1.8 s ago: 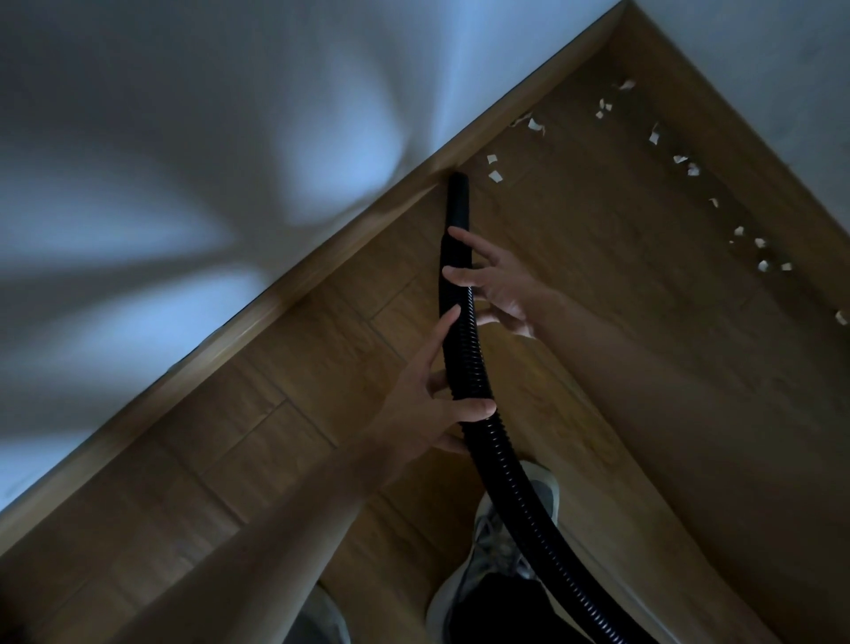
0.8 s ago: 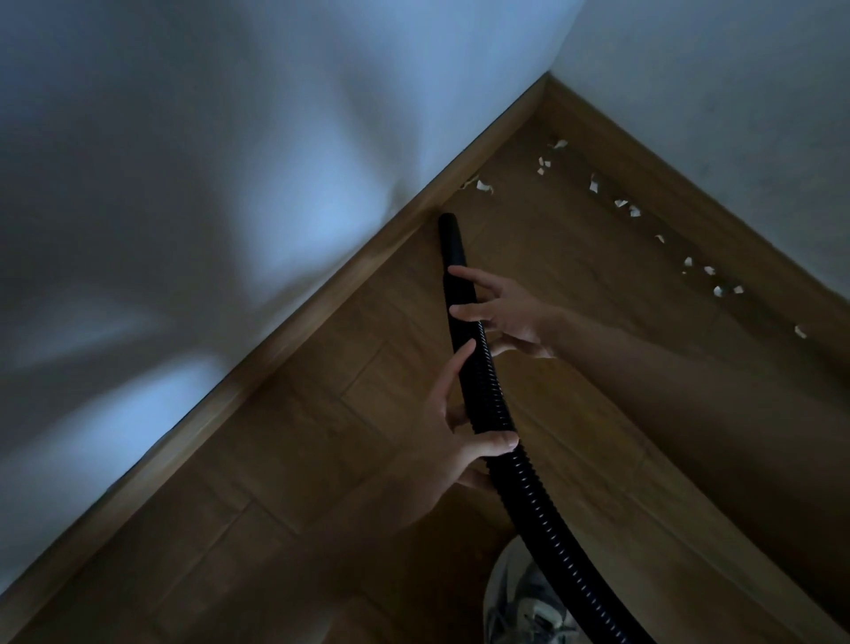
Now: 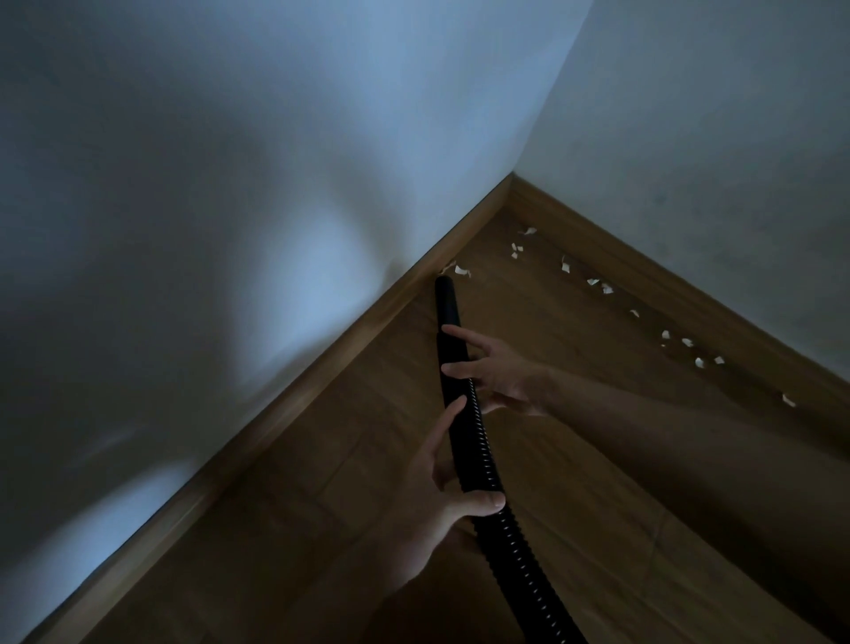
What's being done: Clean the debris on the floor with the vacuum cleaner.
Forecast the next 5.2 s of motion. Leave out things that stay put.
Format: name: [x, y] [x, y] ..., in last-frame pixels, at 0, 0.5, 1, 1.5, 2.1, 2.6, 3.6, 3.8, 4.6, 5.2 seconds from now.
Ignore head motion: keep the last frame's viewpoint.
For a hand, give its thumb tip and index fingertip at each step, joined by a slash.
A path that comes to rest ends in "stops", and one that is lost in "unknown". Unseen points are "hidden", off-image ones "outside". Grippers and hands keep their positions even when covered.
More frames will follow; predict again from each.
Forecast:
black ribbed vacuum hose: [473, 454] [485, 450] [500, 438] [523, 426] [542, 408] [539, 399] [532, 395] [525, 404] [546, 418] [561, 439]
left hand: [508, 516]/[480, 403] [513, 485]/[490, 387] [531, 468]/[507, 369] [542, 411]/[529, 331] [559, 383]/[553, 314] [557, 377]/[544, 308] [554, 370]/[552, 309] [551, 382]/[556, 319] [574, 392]/[577, 332] [596, 414]/[603, 348]
right hand: [443, 374]/[439, 330] [454, 363]/[450, 321] [471, 351]/[467, 313] [496, 318]/[497, 289] [518, 298]/[520, 274] [510, 291]/[511, 266] [525, 297]/[529, 273] [530, 307]/[534, 281] [553, 319]/[557, 292] [579, 331]/[585, 308]

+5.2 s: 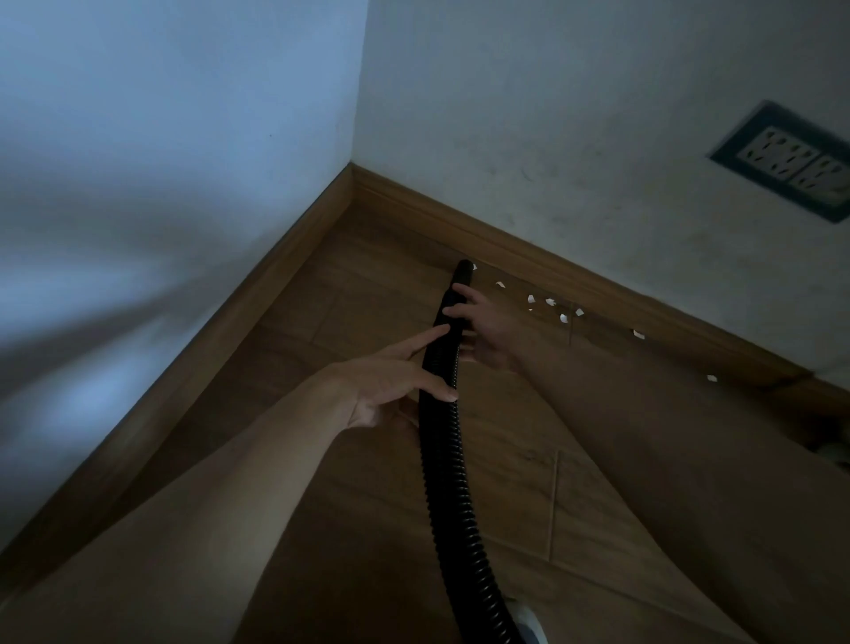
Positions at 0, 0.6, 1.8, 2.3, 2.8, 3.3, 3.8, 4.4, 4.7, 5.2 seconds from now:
black ribbed vacuum hose: [440, 432] [459, 425] [447, 433] [465, 434] [463, 436] [480, 447] [486, 450] [502, 456] [523, 460] [535, 459]
left hand: [457, 399]/[457, 328] [477, 396]/[473, 325] [468, 401]/[469, 329] [487, 399]/[487, 329] [486, 405]/[491, 336] [510, 417]/[518, 350] [521, 427]/[534, 357] [544, 443]/[550, 367] [567, 450]/[572, 376] [583, 449]/[585, 377]
right hand: [440, 314]/[445, 289] [454, 311]/[457, 286] [451, 316]/[456, 291] [471, 316]/[477, 293] [475, 321]/[482, 297] [507, 333]/[514, 312] [523, 339]/[532, 318] [535, 347]/[541, 328] [552, 350]/[554, 330] [559, 354]/[562, 331]

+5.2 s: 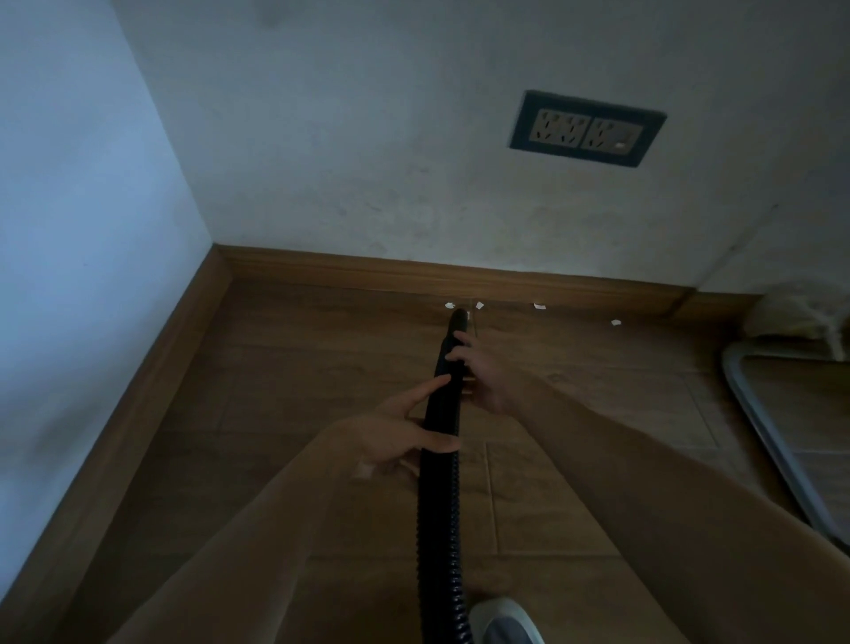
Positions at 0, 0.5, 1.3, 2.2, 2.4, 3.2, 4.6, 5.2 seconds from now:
black ribbed vacuum hose: [440, 469] [429, 461] [455, 457] [455, 458] [453, 459] [447, 459] [504, 430] [557, 437]
left hand: [457, 451]/[455, 380] [449, 445]/[445, 375] [476, 437]/[471, 370] [476, 437]/[472, 370] [472, 434]/[464, 367] [473, 437]/[468, 374] [545, 416]/[546, 356] [605, 428]/[612, 372]
right hand: [442, 361]/[446, 337] [431, 355]/[434, 331] [459, 351]/[465, 327] [460, 352]/[466, 329] [454, 349]/[461, 326] [455, 354]/[459, 332] [530, 337]/[531, 319] [594, 352]/[596, 333]

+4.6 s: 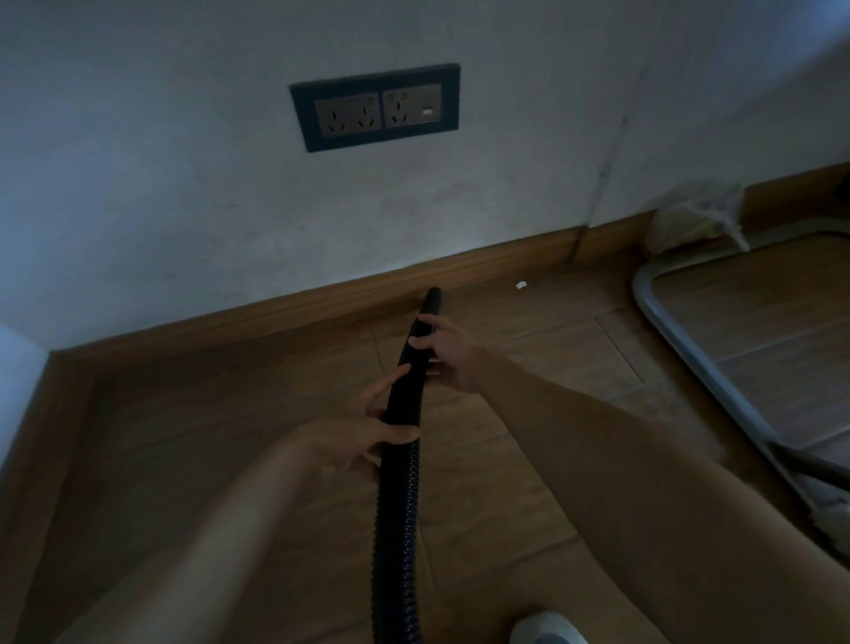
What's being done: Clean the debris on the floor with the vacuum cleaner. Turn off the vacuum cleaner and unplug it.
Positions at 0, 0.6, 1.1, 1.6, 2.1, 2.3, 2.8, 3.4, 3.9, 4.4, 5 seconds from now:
black ribbed vacuum hose: [398, 461] [456, 448] [481, 433] [473, 442] [441, 486] [440, 515] [467, 592] outside hidden hidden hidden
left hand: [419, 442]/[416, 369] [487, 431]/[491, 361] [517, 417]/[520, 351] [511, 426]/[516, 359] [480, 484]/[498, 410] [483, 516]/[510, 432] [536, 627]/[574, 482] outside unknown
right hand: [409, 345]/[412, 322] [481, 338]/[483, 314] [512, 330]/[513, 308] [507, 338]/[509, 315] [486, 378]/[493, 350] [499, 396]/[512, 365] [569, 411]/[590, 354] [780, 546]/[802, 434] unknown

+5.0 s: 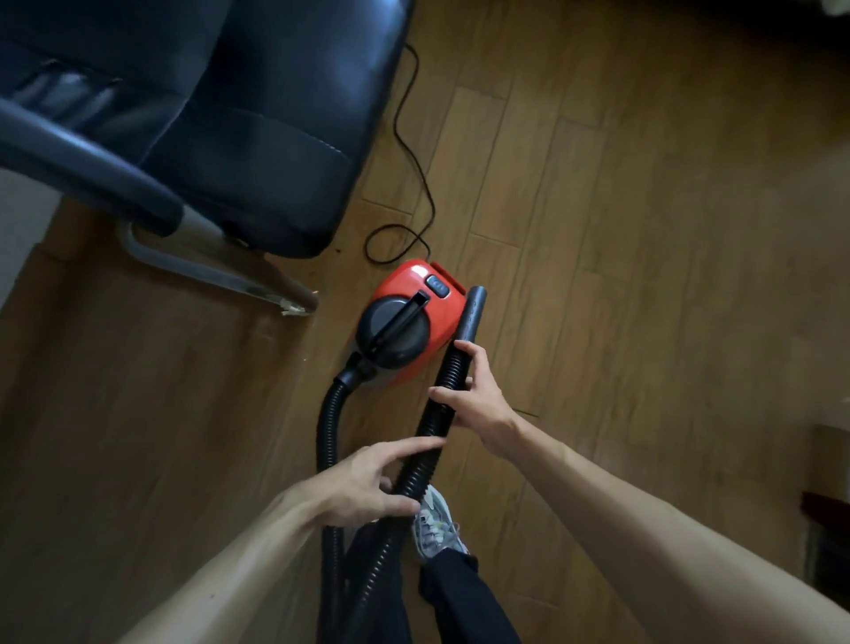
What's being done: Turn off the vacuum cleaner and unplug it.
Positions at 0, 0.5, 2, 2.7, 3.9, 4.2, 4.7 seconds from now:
black ribbed vacuum hose: [413, 478] [430, 469] [460, 406] [470, 430] [520, 428] [517, 435] [503, 448]
left hand: [423, 505]/[450, 435] [443, 488]/[465, 422] [467, 418]/[480, 369] [487, 435]/[497, 385] [531, 445]/[528, 403] [530, 441]/[522, 403] [508, 464]/[508, 424]
right hand: [431, 394]/[449, 346] [460, 394]/[474, 353] [440, 320]/[432, 284] [484, 372]/[483, 351] [514, 393]/[510, 346] [516, 396]/[514, 358] [512, 409]/[513, 381]

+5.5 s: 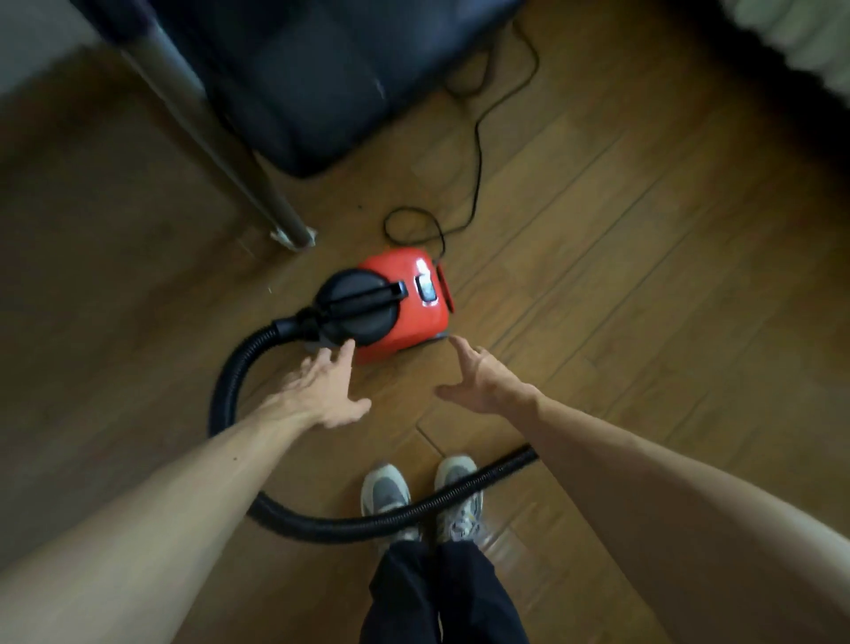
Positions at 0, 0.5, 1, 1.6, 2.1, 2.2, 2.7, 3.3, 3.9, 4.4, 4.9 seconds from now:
left hand: [373, 398]/[348, 332] outside unknown
right hand: [433, 391]/[458, 339] outside unknown

